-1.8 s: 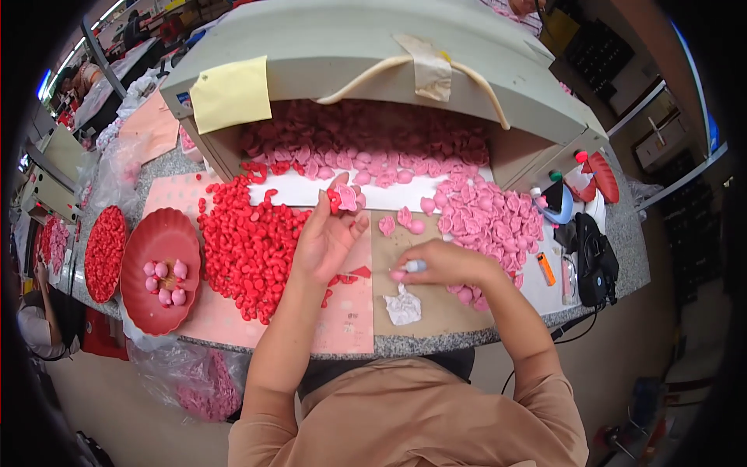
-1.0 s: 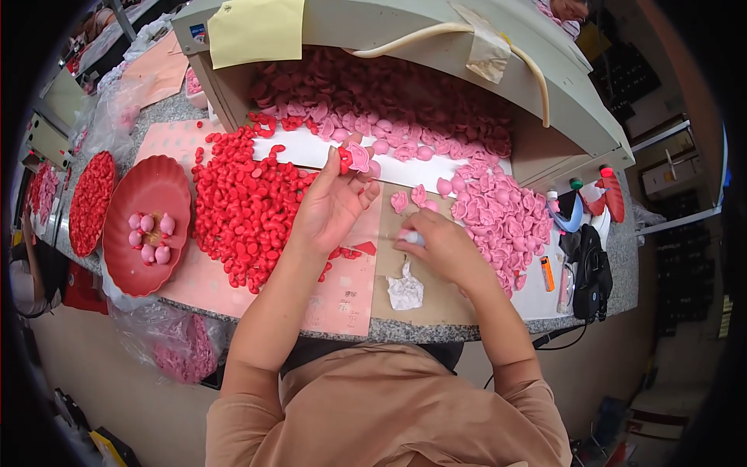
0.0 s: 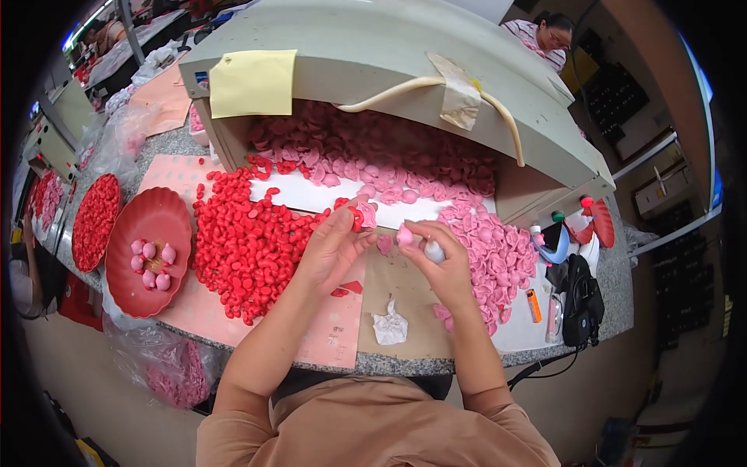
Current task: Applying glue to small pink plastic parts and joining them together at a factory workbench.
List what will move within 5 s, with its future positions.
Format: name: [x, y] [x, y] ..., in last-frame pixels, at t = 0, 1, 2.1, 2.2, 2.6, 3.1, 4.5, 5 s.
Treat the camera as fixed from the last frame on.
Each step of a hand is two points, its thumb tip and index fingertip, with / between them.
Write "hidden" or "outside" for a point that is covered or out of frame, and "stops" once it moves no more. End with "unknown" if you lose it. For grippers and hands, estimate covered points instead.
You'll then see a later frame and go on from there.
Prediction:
small white glue bottle: [433, 250] [427, 258] [425, 268] [422, 268] stops
pink plastic shell with red feet: [363, 216] [389, 246] [391, 259] [389, 258] [388, 260] [383, 257] [391, 248] [394, 250]
pink plastic half shell: [404, 236] [395, 245] [389, 258] [388, 258] [385, 260] [379, 257] stops
left hand: [345, 210]/[363, 197] [380, 244]/[389, 229] [383, 268]/[385, 250] [380, 268]/[380, 249] [374, 269]/[373, 252] [369, 262]/[372, 247] [377, 251]/[381, 235] [377, 254]/[381, 241]
right hand: [405, 252]/[409, 228] [395, 258]/[401, 232] [391, 276]/[399, 244] [386, 274]/[393, 244] [388, 272]/[395, 244] [390, 265]/[386, 246] [389, 265]/[397, 240] [391, 267]/[398, 242]

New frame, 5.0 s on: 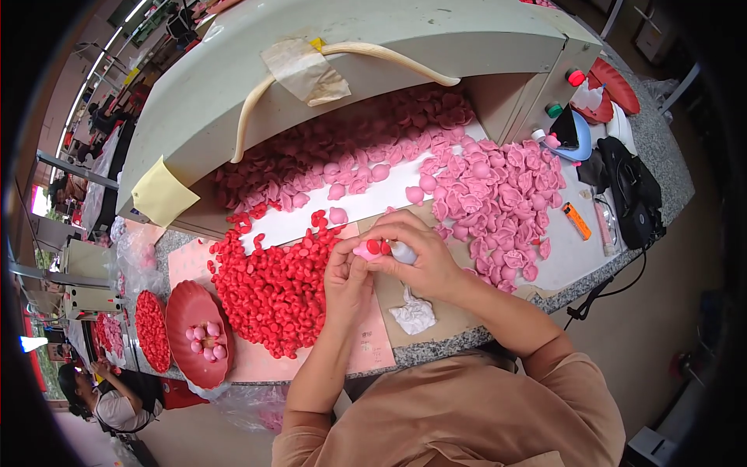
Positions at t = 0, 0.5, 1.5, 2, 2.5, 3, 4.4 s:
small white glue bottle: [403, 252] [408, 246] [410, 236] stops
pink plastic half shell: [365, 252] [374, 254] [372, 242] [378, 241] stops
right hand: [374, 267]/[370, 239] [380, 271]/[375, 241] [383, 251]/[370, 226] stops

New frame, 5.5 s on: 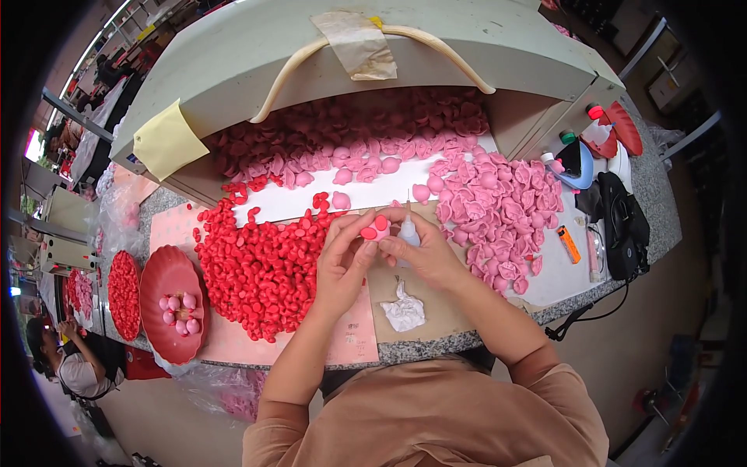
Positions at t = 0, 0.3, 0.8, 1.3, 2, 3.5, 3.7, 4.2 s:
small white glue bottle: [407, 235] [414, 238] [411, 240] [430, 220] [425, 225] hidden [414, 225] [413, 225]
pink plastic shell with red feet: [375, 228] [376, 235] [371, 234] [343, 225] [350, 222] [378, 234] stops
pink plastic half shell: [379, 232] [383, 235] [377, 234] [344, 219] [350, 216] [378, 228] stops
left hand: [374, 246]/[373, 214] [372, 249]/[365, 212] [370, 245]/[365, 216] [322, 218]/[343, 211] [324, 215]/[351, 212] [370, 238]/[373, 220] stops
right hand: [382, 242]/[375, 221] [383, 250]/[382, 220] [383, 253]/[380, 222] [416, 206]/[400, 194] [403, 219]/[393, 209] unknown

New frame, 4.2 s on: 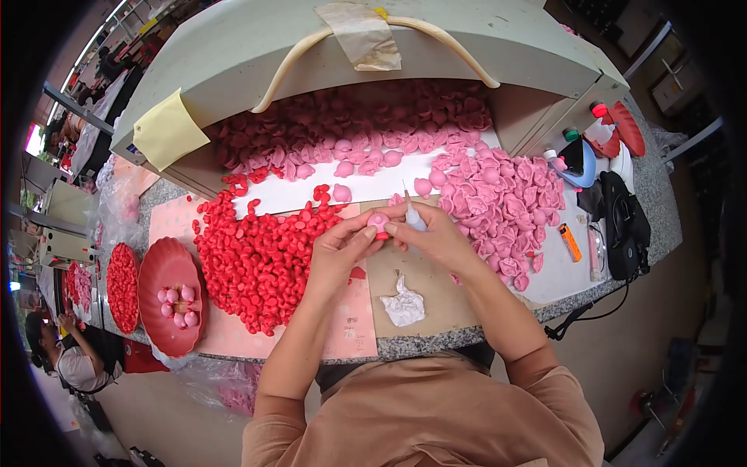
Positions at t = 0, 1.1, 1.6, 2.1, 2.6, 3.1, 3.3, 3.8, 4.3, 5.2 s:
small white glue bottle: [414, 218] [434, 236] [430, 217] [439, 200] [423, 214] [415, 224] [401, 238] [373, 226] [422, 204] [411, 211]
pink plastic shell with red feet: [378, 226] [291, 228] [227, 268] [187, 295] stops
pink plastic half shell: [378, 221] [290, 224] [226, 265] [187, 292] stops
pink plastic half shell: [342, 194] [342, 194] [342, 194] [338, 189] [340, 202] [294, 199] [270, 192] [287, 195] [309, 199] [348, 206]
small red plastic feet piece: hidden hidden hidden hidden hidden hidden hidden [343, 218] [390, 200] [376, 208]
left hand: [370, 230]/[374, 213] [297, 234]/[287, 216] [216, 244]/[205, 232] [347, 197]/[348, 178] [314, 203]/[332, 179] [272, 205]/[289, 173] [250, 204]/[264, 172] [286, 199]/[294, 178] [374, 205]/[382, 214] [343, 207]/[345, 197]
right hand: [390, 228]/[380, 216] [422, 204]/[409, 209] [433, 191]/[426, 200] [416, 196]/[426, 188] [397, 219]/[406, 206] [392, 227]/[399, 218] [380, 242]/[382, 235] [359, 228]/[359, 216] [393, 207]/[393, 191] [380, 216]/[376, 205]

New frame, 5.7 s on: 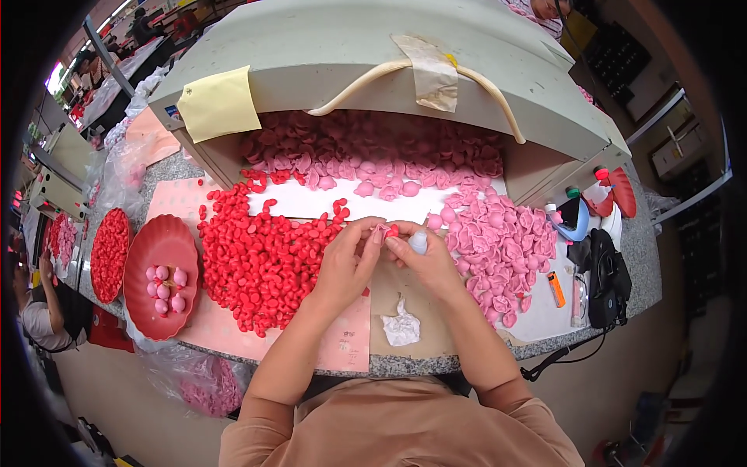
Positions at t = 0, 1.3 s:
left hand: [377, 236]/[378, 223] [380, 242]/[394, 234]

